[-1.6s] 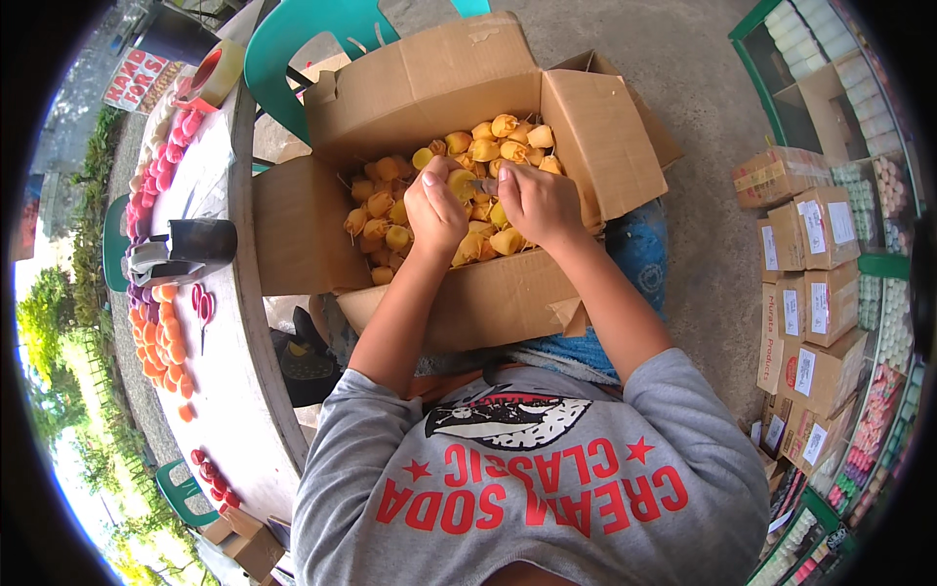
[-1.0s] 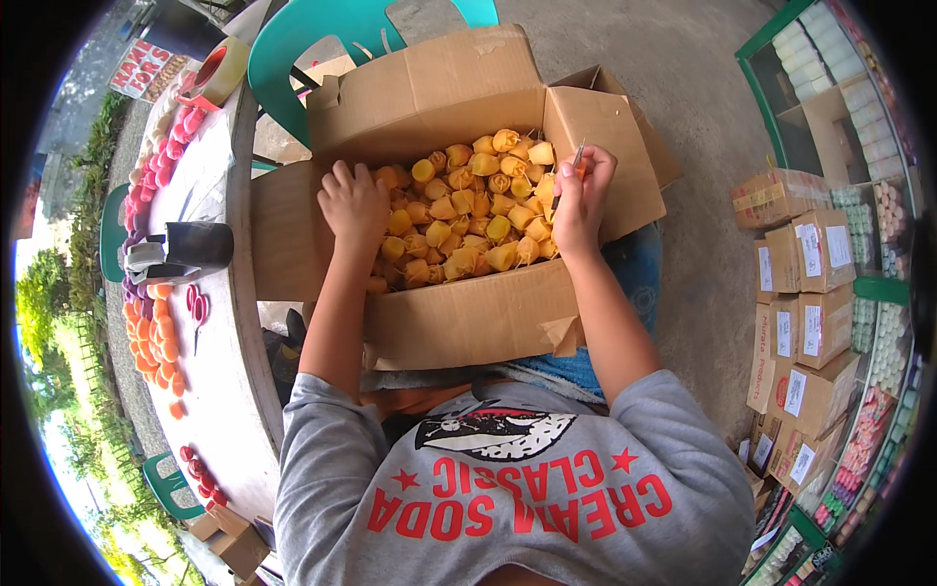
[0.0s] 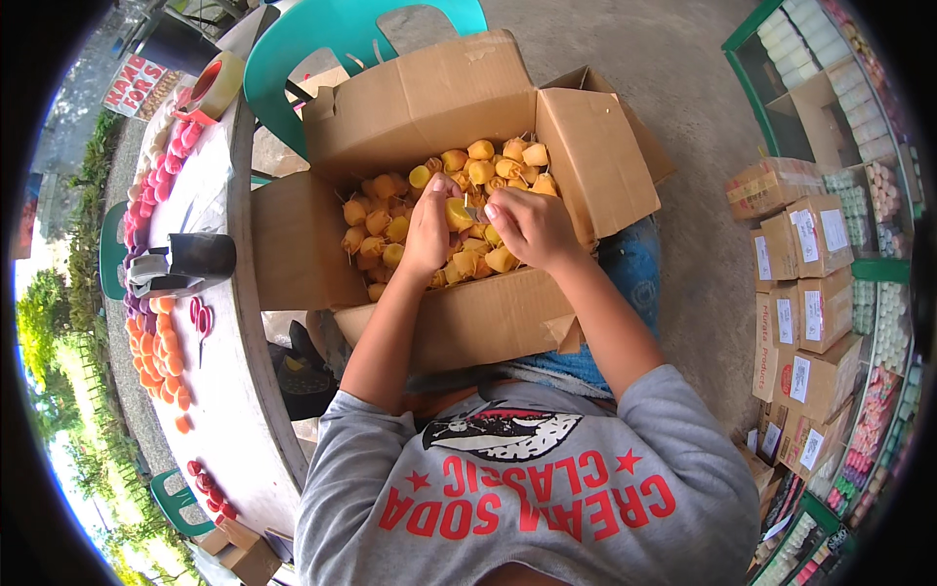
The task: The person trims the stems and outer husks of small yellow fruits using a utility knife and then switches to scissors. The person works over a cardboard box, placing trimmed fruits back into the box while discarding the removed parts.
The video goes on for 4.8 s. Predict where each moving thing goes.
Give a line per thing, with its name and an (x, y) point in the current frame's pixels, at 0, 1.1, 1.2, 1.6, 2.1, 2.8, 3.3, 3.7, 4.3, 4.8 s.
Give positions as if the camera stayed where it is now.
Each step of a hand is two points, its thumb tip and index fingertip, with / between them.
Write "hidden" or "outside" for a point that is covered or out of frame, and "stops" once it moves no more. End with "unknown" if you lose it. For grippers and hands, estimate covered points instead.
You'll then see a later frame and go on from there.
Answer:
yellow and orange utility knife: (483, 214) (550, 176) (554, 179) (571, 154) (529, 173) (489, 211) (484, 208) (487, 208) (542, 172) (594, 189)
yellow rosebud-shaped piece: hidden hidden hidden hidden (456, 163) (467, 205) (455, 200) (465, 205) (373, 233) hidden
left hand: (435, 180)/(460, 199) (393, 207)/(373, 205) (381, 246)/(362, 235) (505, 193)/(505, 167) (441, 152)/(462, 155) (442, 185)/(466, 196) (428, 182)/(456, 186) (438, 189)/(459, 186) (360, 216)/(375, 219) (375, 265)/(360, 250)
right hand: (490, 208)/(499, 213) (555, 159)/(540, 174) (565, 158)/(552, 161) (566, 158)/(570, 135) (536, 167)/(525, 177) (498, 201)/(507, 210) (496, 200)/(499, 213) (494, 199)/(498, 213) (549, 154)/(534, 178) (634, 169)/(597, 170)

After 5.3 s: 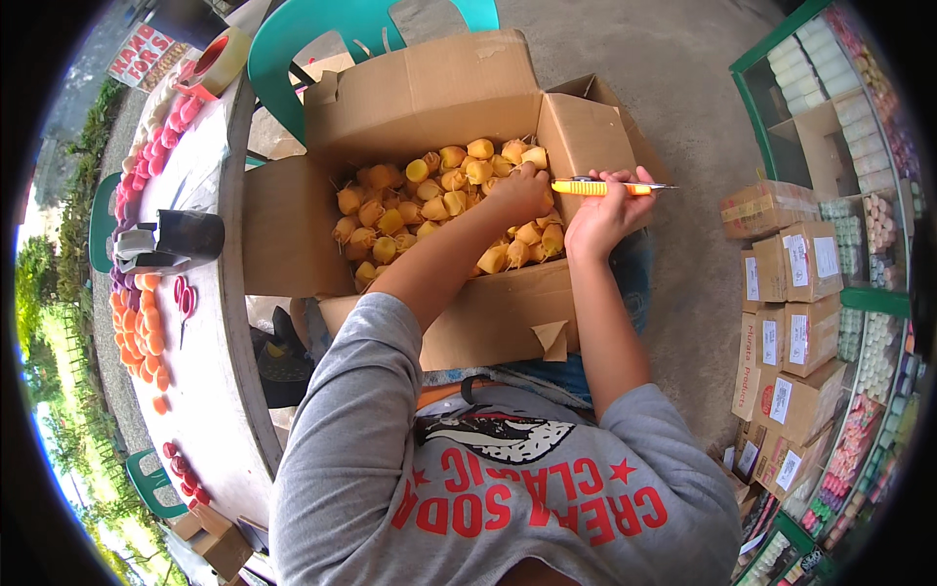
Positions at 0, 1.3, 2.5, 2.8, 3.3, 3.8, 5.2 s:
yellow and orange utility knife: (608, 186) (533, 141) (471, 224) (474, 213) (585, 175) (583, 188) (502, 222)
left hand: (548, 208)/(538, 182) (399, 196)/(392, 171) (395, 205)/(414, 211) (394, 201)/(409, 209) (365, 245)/(347, 236) (530, 242)/(535, 222) (423, 193)/(444, 199)
right hand: (619, 177)/(636, 167) (530, 171)/(541, 138) (479, 225)/(482, 217) (491, 211)/(499, 204) (570, 151)/(575, 157) (576, 168)/(575, 171) (498, 229)/(510, 216)

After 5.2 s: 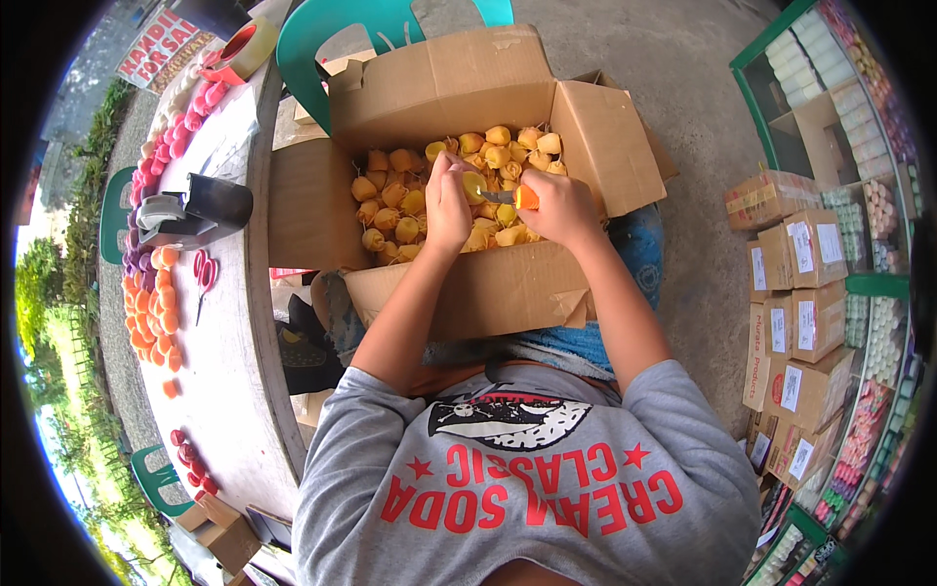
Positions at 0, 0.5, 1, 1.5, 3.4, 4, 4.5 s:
yellow and orange utility knife: (524, 198) (526, 184) (598, 165) (597, 170) (564, 176) (522, 191) (518, 188)
left hand: (451, 167)/(470, 174) (455, 189)/(467, 186) (390, 202)/(373, 194) (533, 239)/(539, 225) (500, 233)/(497, 207) (455, 154)/(482, 170) (456, 157)/(477, 170)
right hand: (520, 205)/(531, 192) (526, 193)/(536, 186) (576, 152)/(580, 171) (576, 153)/(582, 177) (545, 172)/(557, 175) (522, 194)/(533, 185) (526, 188)/(534, 181)

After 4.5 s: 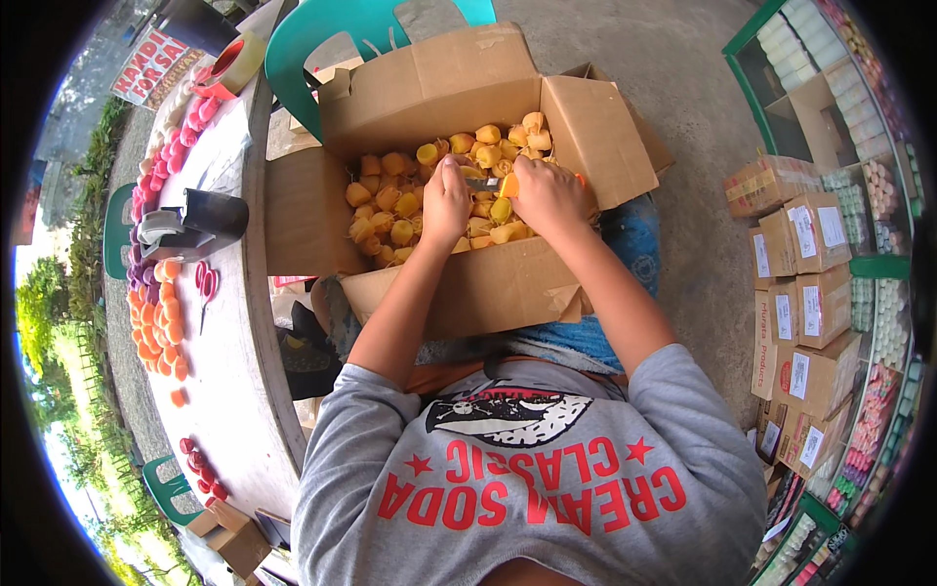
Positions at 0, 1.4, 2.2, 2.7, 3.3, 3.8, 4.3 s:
yellow and orange utility knife: (509, 185) (532, 166) (524, 173) (532, 167) stops
yellow rosebud-shaped piece: (471, 179) (472, 176) (398, 170) hidden hidden hidden hidden
yellow rosebud-shaped piece: hidden hidden hidden hidden (505, 184) (473, 169) hidden
left hand: (446, 157)/(468, 170) (457, 154)/(477, 171) (394, 171)/(410, 168) (468, 164)/(471, 157) (512, 203)/(501, 177) (485, 174)/(464, 153) (489, 209)/(488, 191)
right hand: (518, 185)/(526, 177) (519, 171)/(531, 170) (515, 176)/(528, 172) (517, 170)/(532, 171) stops

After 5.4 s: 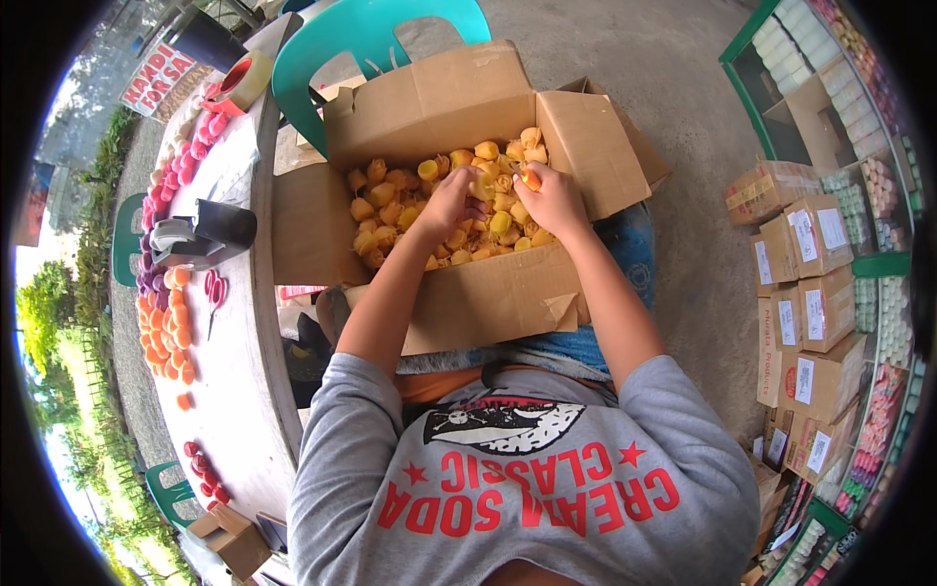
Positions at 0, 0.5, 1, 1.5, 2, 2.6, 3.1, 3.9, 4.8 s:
yellow and orange utility knife: (530, 179) (509, 200) (514, 193) (509, 198) (510, 203) (523, 183) (518, 185) (514, 191) (503, 201)
yellow rosebud-shaped piece: (482, 185) (468, 196) (472, 194) (466, 194) (466, 199) hidden hidden hidden hidden
yellow rosebud-shaped piece: hidden hidden hidden hidden hidden hidden hidden (440, 168) (456, 186)
left hand: (476, 175)/(486, 185) (454, 176)/(469, 188) (460, 174)/(472, 184) (449, 169)/(469, 187) (448, 174)/(463, 196) (431, 176)/(419, 182) (488, 262)/(487, 252) (425, 152)/(444, 157) (432, 171)/(453, 177)
right hand: (517, 179)/(529, 183) (509, 205)/(518, 195) (514, 199)/(523, 191) (513, 201)/(523, 192) (512, 203)/(518, 192) (520, 188)/(530, 186) (516, 191)/(527, 189) (508, 197)/(519, 191) (508, 205)/(516, 194)

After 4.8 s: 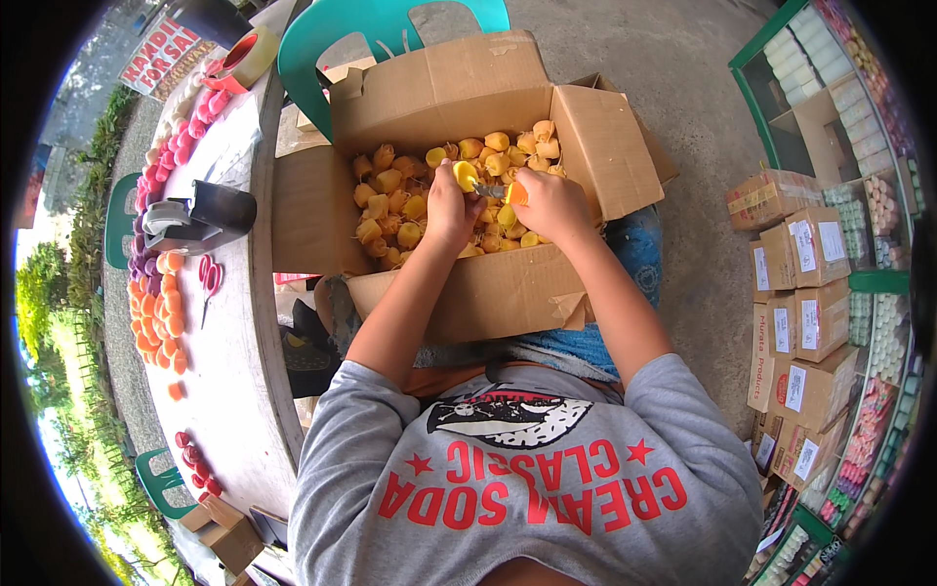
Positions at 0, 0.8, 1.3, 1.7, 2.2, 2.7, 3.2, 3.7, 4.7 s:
yellow and orange utility knife: (514, 193) (530, 177) (519, 187) (515, 188) (518, 197) (518, 194) (521, 192) (516, 185) (511, 184)
left hand: (441, 159)/(463, 167) (445, 163)/(473, 173) (448, 154)/(470, 170) (457, 161)/(467, 188) (463, 180)/(461, 193) (458, 169)/(465, 192) (459, 163)/(467, 184) (466, 163)/(473, 175) (465, 164)/(470, 165)
right hand: (518, 198)/(527, 188) (534, 189)/(542, 184) (510, 193)/(527, 183) (497, 201)/(494, 165) (499, 206)/(490, 179) (499, 202)/(488, 176) (500, 199)/(487, 169) stops

